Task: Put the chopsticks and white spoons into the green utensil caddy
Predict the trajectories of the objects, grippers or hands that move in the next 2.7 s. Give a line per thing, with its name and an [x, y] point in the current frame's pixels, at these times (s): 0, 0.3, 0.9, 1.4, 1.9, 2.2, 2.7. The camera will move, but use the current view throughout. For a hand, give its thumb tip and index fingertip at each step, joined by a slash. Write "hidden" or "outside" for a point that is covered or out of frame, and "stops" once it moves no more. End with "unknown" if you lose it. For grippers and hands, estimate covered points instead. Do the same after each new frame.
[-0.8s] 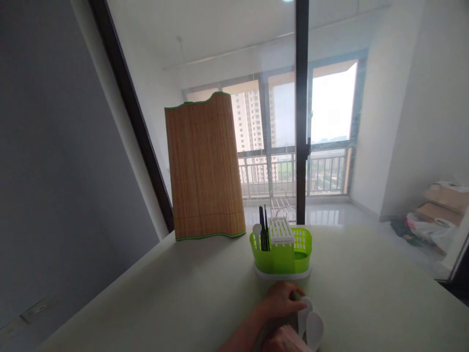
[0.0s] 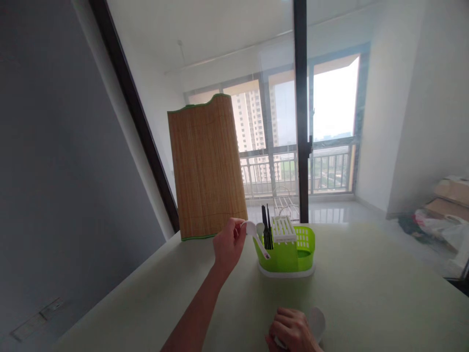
white plastic spoon: [317, 326] [317, 326] [317, 326] [317, 326] [317, 326] [317, 333] [299, 290]
left hand: [245, 226]/[243, 228] [252, 218]/[250, 219] [257, 229]/[253, 226] [284, 316]/[284, 320] [291, 316]/[291, 322] [294, 319]/[294, 322] [296, 321]/[297, 323]
right hand: [270, 330]/[275, 343] [269, 326]/[276, 341] [265, 331]/[274, 342] [263, 342]/outside [322, 310]/[319, 303] [325, 322]/[328, 329] [314, 268]/[320, 279]

